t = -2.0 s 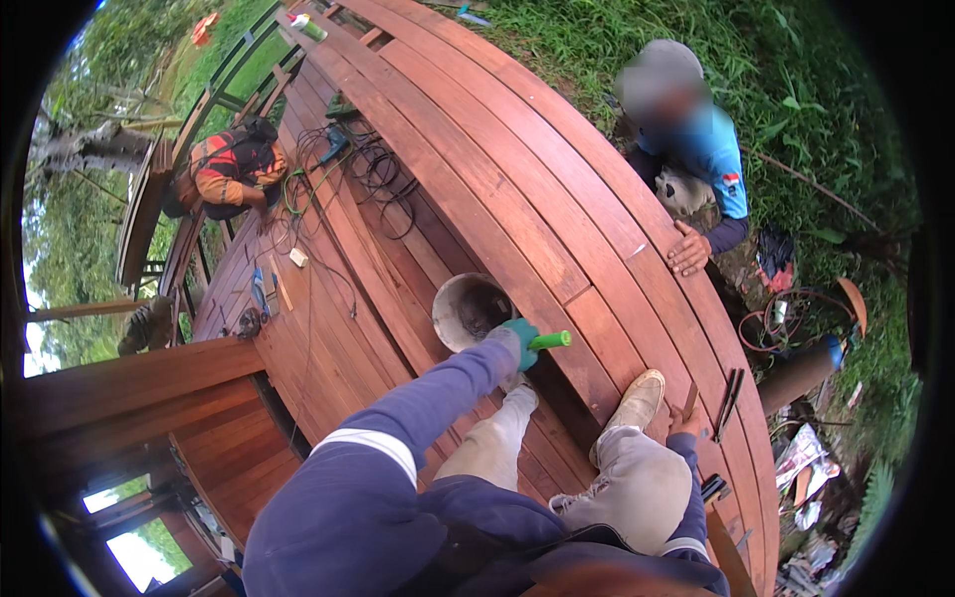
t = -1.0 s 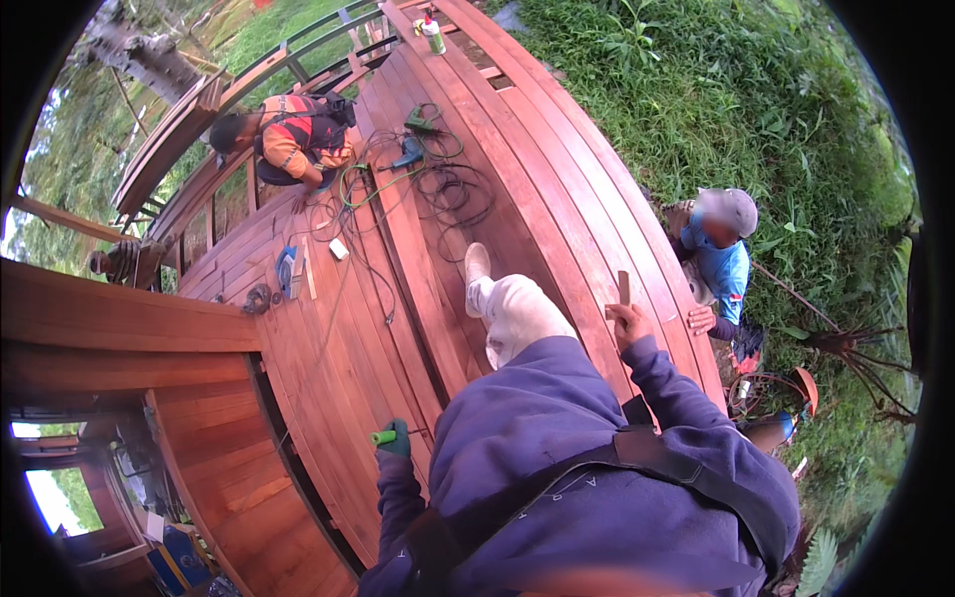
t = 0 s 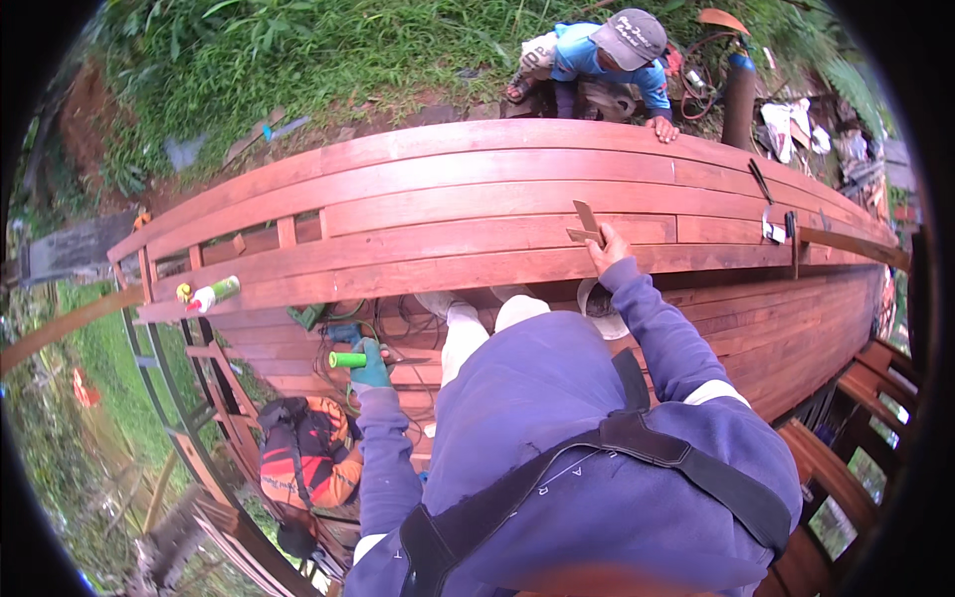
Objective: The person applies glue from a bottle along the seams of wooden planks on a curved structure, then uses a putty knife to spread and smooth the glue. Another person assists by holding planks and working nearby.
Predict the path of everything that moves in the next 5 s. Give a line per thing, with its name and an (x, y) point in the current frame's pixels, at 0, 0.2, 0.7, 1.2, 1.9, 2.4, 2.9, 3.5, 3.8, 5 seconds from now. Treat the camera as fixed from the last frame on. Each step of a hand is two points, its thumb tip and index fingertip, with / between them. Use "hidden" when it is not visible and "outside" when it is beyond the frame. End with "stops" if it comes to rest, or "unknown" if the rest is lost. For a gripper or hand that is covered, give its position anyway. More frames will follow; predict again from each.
green-handled chisel: (358, 360) (375, 266) (415, 234) (415, 234) (415, 234) (415, 234) (415, 234) (415, 232) (388, 195) (383, 225)
small wooden shims: (586, 224) (570, 221) (560, 175) (601, 162) (610, 173) (623, 167) (479, 223) (447, 222) (429, 222) (484, 216)
left hand: (372, 340)/(376, 341) (393, 262)/(389, 271) (392, 178)/(372, 175) (390, 162)/(367, 152) (392, 163)/(369, 150) (402, 160)/(376, 149) (301, 207)/(299, 216) (305, 204)/(312, 204) (305, 205)/(311, 205) (288, 219)/(303, 235)
right hand: (587, 242)/(590, 232) (577, 228)/(579, 219) (576, 178)/(571, 165) (615, 167)/(609, 153) (618, 168)/(612, 164) (627, 163)/(623, 162) (476, 233)/(486, 224) (433, 226)/(424, 223) (409, 203)/(408, 191) (491, 225)/(498, 216)

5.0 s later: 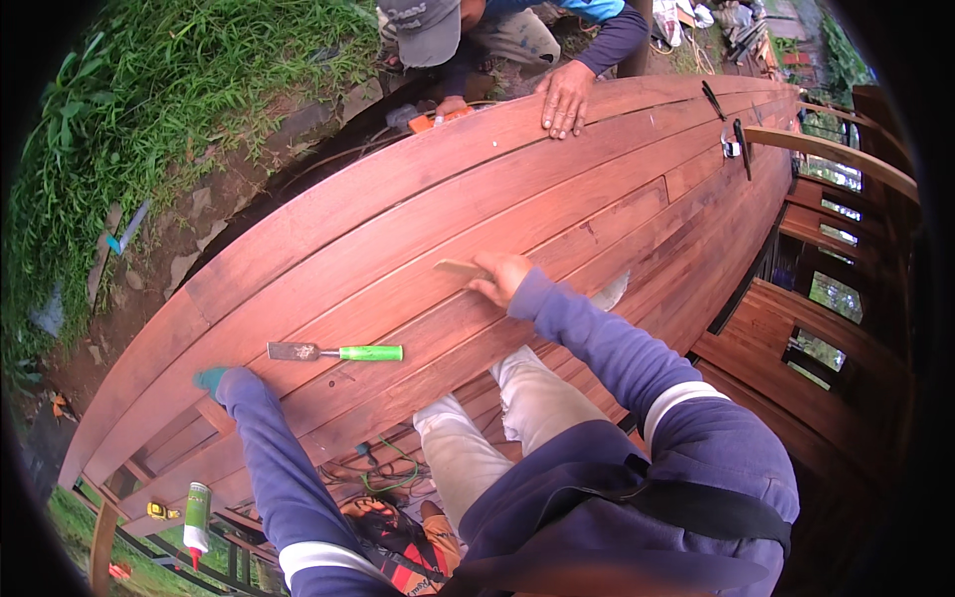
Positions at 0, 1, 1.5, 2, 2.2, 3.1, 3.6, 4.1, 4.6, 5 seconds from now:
small wooden shims: (461, 270) (458, 179) (458, 182) (453, 185) (448, 183) (485, 162) (483, 165) (478, 175) (591, 129) (596, 134)
left hand: (197, 369)/(222, 370) (186, 373)/(208, 373) (185, 367)/(206, 368) (183, 353)/(202, 358) (184, 356)/(204, 359) (200, 365)/(226, 362) (200, 373)/(223, 364) (198, 378)/(223, 370) (195, 386)/(210, 385) (189, 389)/(204, 390)
right hand: (477, 280)/(481, 263) (490, 170)/(483, 166) (489, 172)/(481, 166) (480, 175)/(473, 171) (477, 174)/(470, 170) (499, 155)/(502, 152) (497, 161)/(499, 156) (494, 168)/(493, 164) (597, 131)/(592, 124) (608, 130)/(598, 126)

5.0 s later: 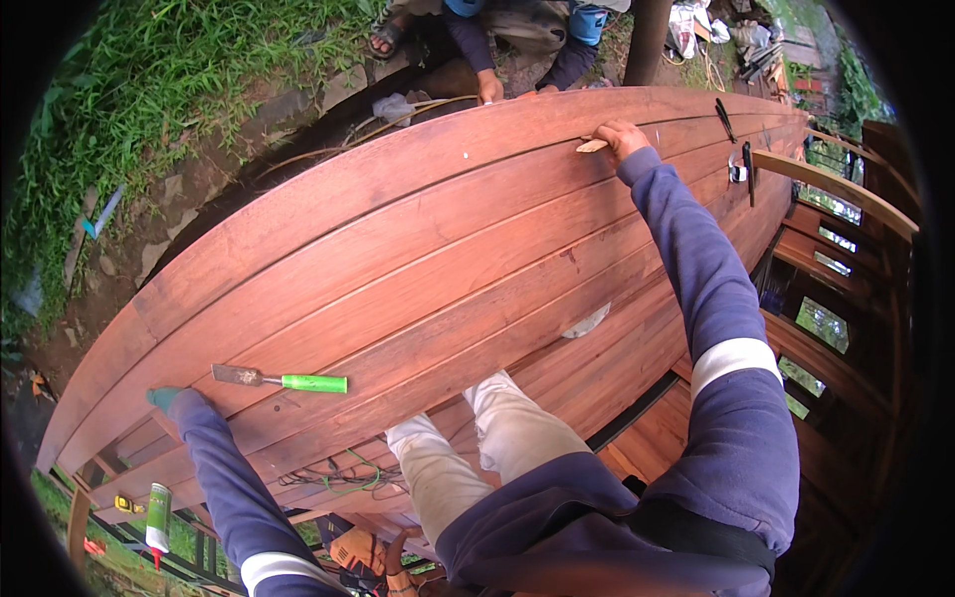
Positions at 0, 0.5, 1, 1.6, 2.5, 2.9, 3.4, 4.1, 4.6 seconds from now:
small wooden shims: (592, 146) (583, 144) (585, 144) (398, 242) (269, 257) (265, 263) (264, 259) (251, 282) (252, 282)
left hand: (149, 391)/(166, 389) (147, 388)/(165, 385) (146, 389)/(165, 385) (155, 373)/(179, 371) (124, 340)/(100, 341) (128, 333)/(105, 332) (124, 330)/(98, 330) (122, 343)/(101, 341) (124, 342)/(104, 340)
right hand: (607, 144)/(595, 137) (601, 142)/(592, 137) (603, 139)/(593, 134) (411, 232)/(373, 219) (282, 259)/(253, 224) (278, 265)/(249, 226) (277, 266)/(246, 226) (271, 289)/(248, 248) (271, 288)/(247, 248)

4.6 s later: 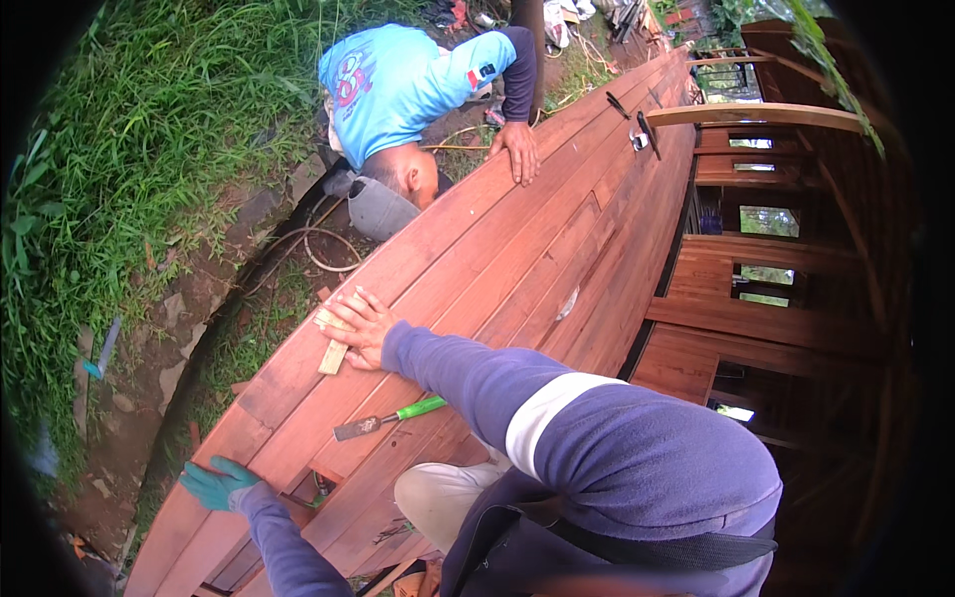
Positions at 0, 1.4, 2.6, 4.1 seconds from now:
small wooden shims: (334, 355) hidden (349, 333) (353, 332)
left hand: (211, 456)/(186, 463) (223, 441)/(191, 449) stops

